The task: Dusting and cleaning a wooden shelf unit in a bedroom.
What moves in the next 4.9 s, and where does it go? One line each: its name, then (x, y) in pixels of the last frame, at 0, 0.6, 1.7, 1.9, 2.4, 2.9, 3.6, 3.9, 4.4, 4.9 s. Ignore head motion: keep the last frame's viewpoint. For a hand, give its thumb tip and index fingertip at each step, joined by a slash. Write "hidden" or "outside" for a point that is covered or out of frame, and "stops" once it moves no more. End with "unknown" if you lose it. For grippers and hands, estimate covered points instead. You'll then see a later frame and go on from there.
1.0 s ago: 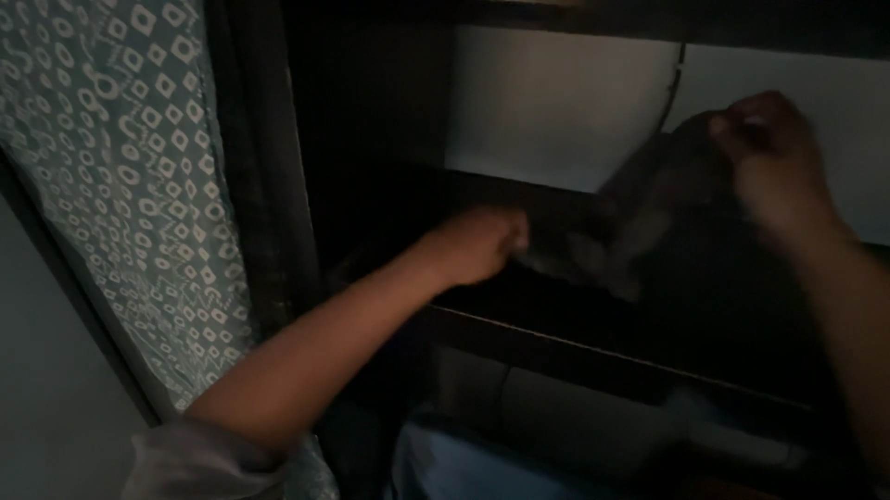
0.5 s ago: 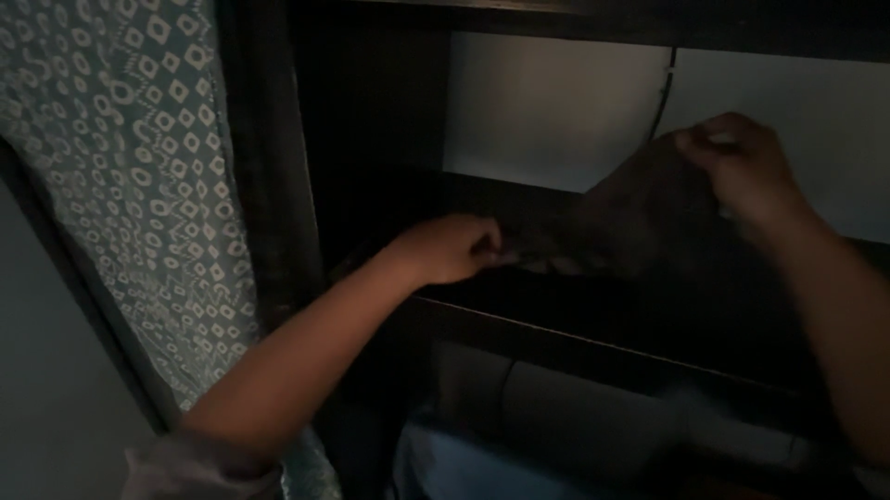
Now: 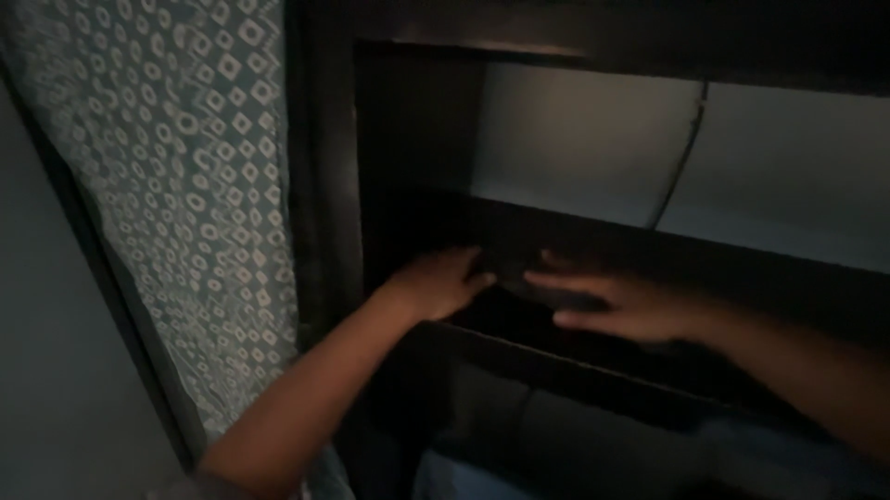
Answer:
dark gray dusting cloth: (517, 275) (506, 257) (493, 211) (483, 209) (484, 235) (469, 195) (452, 199) (451, 203) (412, 248) (408, 263)
left hand: (492, 279)/(482, 255) (496, 294)/(470, 266) (507, 285)/(483, 250) (507, 287)/(486, 249) (486, 285)/(470, 256) (476, 279)/(452, 247) (443, 263)/(443, 262) (425, 228)/(429, 217) (401, 312)/(408, 294) (382, 307)/(381, 279)
right hand: (561, 303)/(531, 266) (527, 267)/(519, 254) (510, 241)/(505, 229) (501, 235)/(498, 227) (492, 231)/(486, 233) (477, 211)/(484, 181) (457, 207)/(465, 205) (450, 214)/(457, 221) (426, 253)/(412, 244) (423, 289)/(400, 275)

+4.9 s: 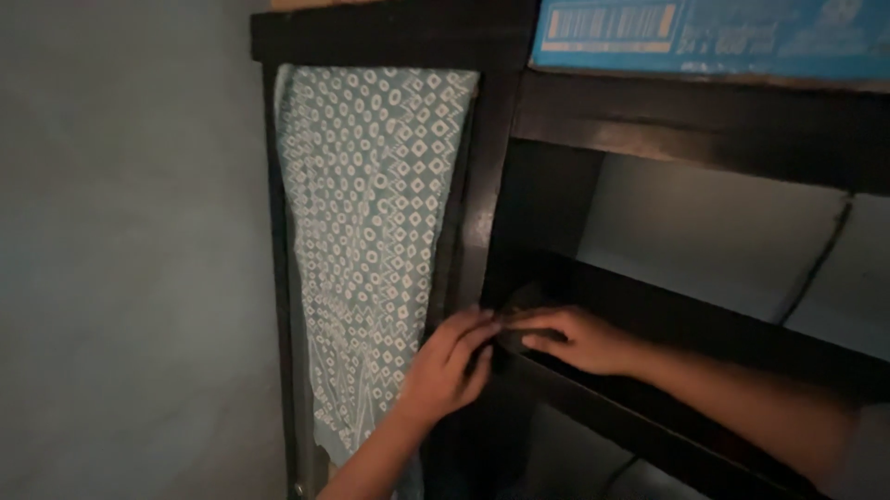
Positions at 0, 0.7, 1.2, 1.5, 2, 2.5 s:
dark gray dusting cloth: (517, 317) (516, 333) (518, 345) (532, 361) (526, 369) (482, 367)
left hand: (487, 349)/(494, 323) (501, 376)/(509, 351) (513, 390)/(522, 360) (529, 404)/(536, 377) (510, 410)/(514, 378) (451, 357)/(452, 325)
right hand: (525, 346)/(505, 328) (541, 367)/(521, 353) (531, 385)/(552, 377) (546, 404)/(565, 392) (540, 414)/(533, 383) (516, 376)/(491, 362)

